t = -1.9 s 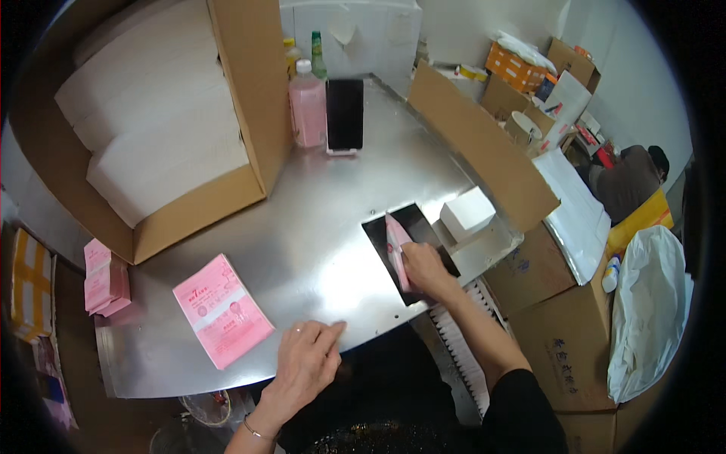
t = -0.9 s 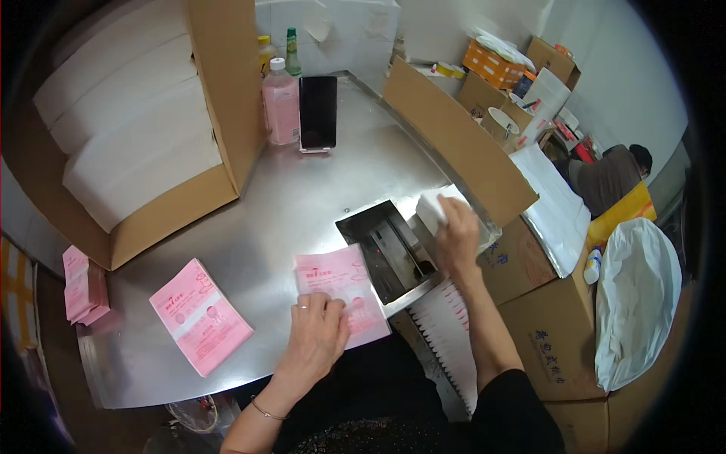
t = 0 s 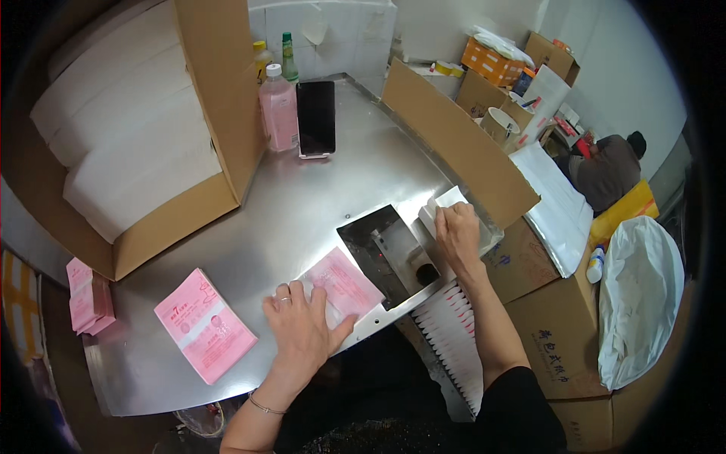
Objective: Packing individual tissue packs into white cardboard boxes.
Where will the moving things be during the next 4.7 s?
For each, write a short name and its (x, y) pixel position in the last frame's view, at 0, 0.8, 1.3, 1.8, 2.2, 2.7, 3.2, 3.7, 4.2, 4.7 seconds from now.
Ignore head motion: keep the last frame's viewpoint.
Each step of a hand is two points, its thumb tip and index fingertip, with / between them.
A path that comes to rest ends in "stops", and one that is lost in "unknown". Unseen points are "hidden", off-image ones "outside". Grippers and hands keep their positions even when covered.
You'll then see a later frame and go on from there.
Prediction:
pink tissue wrapper: (329, 293) (347, 301) (373, 250) (403, 255) hidden hidden hidden hidden hidden hidden
pink tissue wrapper: (205, 325) (205, 325) (205, 325) (198, 314) (332, 298) (320, 298) (334, 301) (338, 296) (382, 254) (410, 265)
pink tissue wrapper: hidden hidden hidden hidden (205, 324) (205, 324) (205, 324) (205, 324) (205, 324) (312, 305)
folded white tissue: (432, 213) (387, 240) hidden hidden hidden hidden hidden hidden hidden hidden
folded white tissue: hidden hidden hidden (425, 211) (334, 333) (317, 288) hidden hidden hidden hidden
folded white tissue: hidden hidden hidden hidden hidden hidden (429, 218) (337, 306) hidden hidden
left hand: (341, 315)/(321, 287) (341, 331)/(337, 298) (308, 358)/(315, 327) (220, 353)/(218, 338) (328, 334)/(316, 302) (332, 325)/(315, 296) (346, 323)/(320, 301) (340, 337)/(333, 290) (240, 363)/(236, 345) (307, 334)/(310, 316)
right hand: (437, 214)/(438, 214) (397, 265)/(390, 248) (373, 263)/(375, 263) (431, 216)/(435, 211) (352, 334)/(337, 316) (419, 230)/(426, 218) (435, 221)/(435, 220) (343, 325)/(330, 308) (400, 259)/(404, 260) (438, 224)/(439, 214)

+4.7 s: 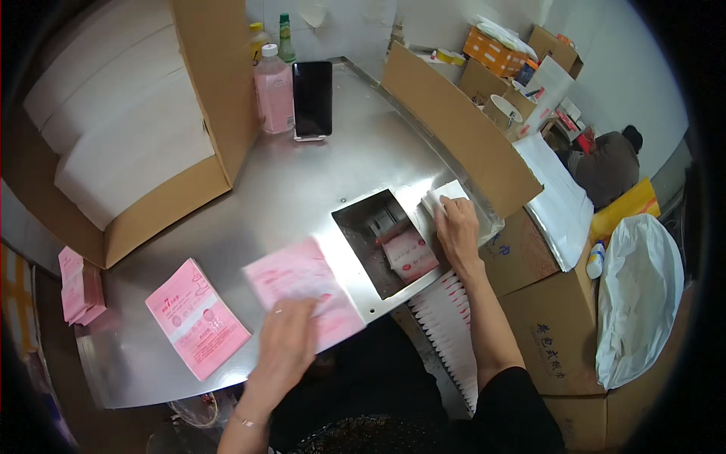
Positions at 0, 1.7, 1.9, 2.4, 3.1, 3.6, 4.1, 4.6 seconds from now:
pink tissue wrapper: (304, 294) (319, 285) (319, 285) (329, 286) (397, 239) (397, 239) hidden hidden
pink tissue wrapper: hidden (197, 319) (197, 319) (197, 319) (197, 319) (193, 313) (286, 298) (309, 276)
folded white tissue: (433, 202) (314, 292) hidden hidden hidden hidden hidden hidden
folded white tissue: hidden (441, 203) (440, 204) (327, 318) hidden hidden hidden hidden
folded white tissue: hidden hidden hidden (454, 206) (454, 206) (428, 207) (408, 203) hidden
left hand: (300, 323)/(303, 305) (350, 320)/(310, 285) (348, 321)/(309, 290) (321, 325)/(311, 283) (198, 351)/(190, 332) (194, 335)/(193, 327) (291, 335)/(294, 324) (324, 319)/(290, 272)
right hand: (438, 211)/(440, 201) (446, 208)/(447, 215) (448, 210)/(448, 214) (337, 325)/(321, 307) (421, 233)/(436, 222) (429, 214)/(427, 205) (424, 222)/(415, 196) (309, 303)/(299, 278)

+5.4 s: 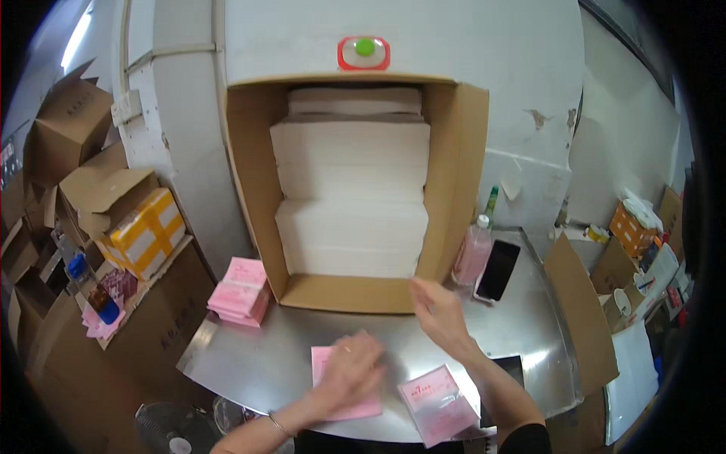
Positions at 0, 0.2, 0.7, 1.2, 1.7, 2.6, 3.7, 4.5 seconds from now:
long stack of white tissues: (349, 141) (349, 141) (350, 138) (354, 138) (345, 156) (462, 321) (446, 327) (434, 326)
left hand: (381, 372)/(381, 347) (327, 255)/(311, 220) (315, 151)/(275, 127) (319, 149)/(294, 122) (295, 176)/(264, 141) (409, 320)/(391, 291) (407, 339)/(389, 302) (431, 335)/(395, 300)
right hand: (420, 300)/(416, 280) (401, 203)/(426, 175) (388, 144)/(430, 127) (389, 145)/(421, 116) (394, 164)/(427, 140) (495, 327)/(510, 308) (459, 354)/(475, 332) (437, 352)/(451, 334)

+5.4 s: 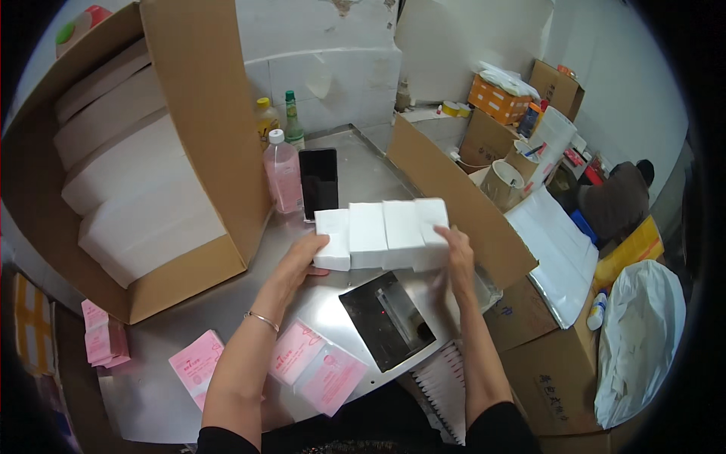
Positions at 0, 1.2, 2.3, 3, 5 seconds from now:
pink tissue wrapper: (316, 367) (306, 353) (381, 332) hidden hidden
pink tissue wrapper: (204, 369) (204, 369) (204, 369) (335, 366) (398, 332)
long stack of white tissues: (381, 235) (424, 240) stops
left hand: (329, 237)/(331, 235) (323, 378)/(299, 355) (259, 406)/(262, 392) (331, 388)/(331, 367) (215, 404)/(208, 392)
right hand: (450, 240)/(437, 229) (446, 267)/(448, 269) (395, 323)/(396, 324) (414, 313)/(410, 294) (438, 282)/(440, 278)

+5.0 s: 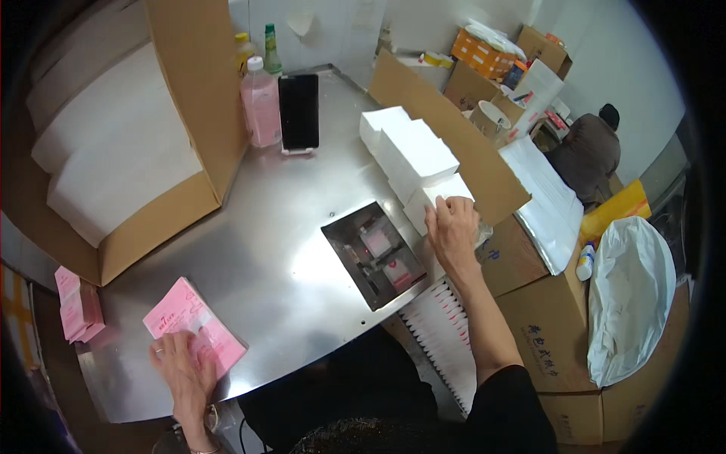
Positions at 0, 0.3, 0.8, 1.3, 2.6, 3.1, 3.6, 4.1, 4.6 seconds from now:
pink tissue wrapper: (194, 329) (269, 312) (314, 295) (304, 299) (348, 262) (389, 251) hidden hidden hidden
pink tissue wrapper: hidden (194, 334) (194, 334) (194, 334) (194, 334) (195, 328) (314, 299) (299, 302) (328, 306)
folded white tissue: hidden (431, 199) (319, 325) (302, 299) hidden hidden hidden hidden hidden
folded white tissue: hidden hidden hidden hidden hidden (433, 203) (319, 334) (292, 304) hidden
left hand: (197, 361)/(189, 347) (276, 338)/(278, 326) (334, 332)/(322, 299) (318, 327)/(301, 296) (298, 348)/(297, 309) (199, 361)/(195, 348) (316, 344)/(301, 303) (310, 326)/(294, 295) (324, 336)/(317, 309)
right hand: (427, 214)/(430, 210) (437, 206)/(440, 209) (331, 333)/(320, 313) (425, 217)/(432, 198) (347, 260)/(344, 257) (434, 215)/(436, 210) (330, 336)/(315, 320) (424, 214)/(431, 201) (399, 256)/(393, 235)

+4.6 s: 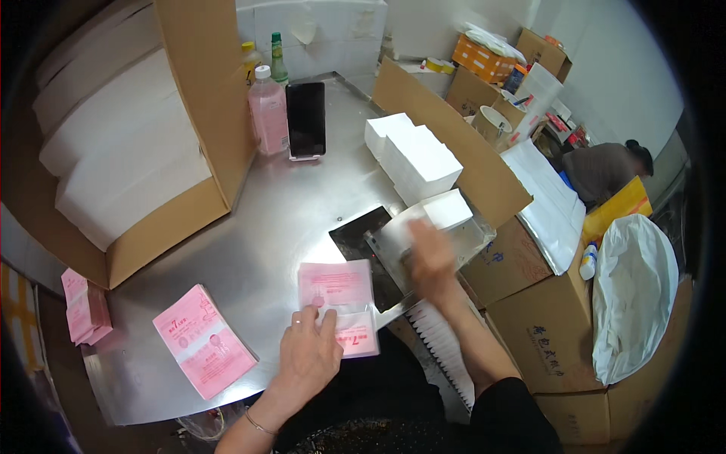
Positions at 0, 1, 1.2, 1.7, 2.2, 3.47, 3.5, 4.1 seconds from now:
pink tissue wrapper: (338, 309) (401, 259) (401, 259) hidden hidden hidden hidden hidden
pink tissue wrapper: (204, 339) (193, 329) (301, 308) (320, 287) (323, 301) (375, 259) (382, 252) (411, 273)
pink tissue wrapper: hidden hidden (206, 337) (206, 337) (206, 337) (206, 337) (206, 337) (341, 306)
left hand: (334, 338)/(328, 312) (219, 363)/(216, 345) (316, 342)/(318, 324) (339, 328)/(318, 291) (340, 325)/(319, 299) (280, 365)/(279, 348) (252, 364)/(248, 348) (331, 333)/(333, 315)
right hand: (409, 258)/(403, 238) (437, 220)/(440, 215) (447, 220)/(445, 207) (324, 322)/(319, 305) (439, 220)/(441, 216) (389, 263)/(391, 261) (403, 255)/(404, 252) (436, 231)/(434, 214)

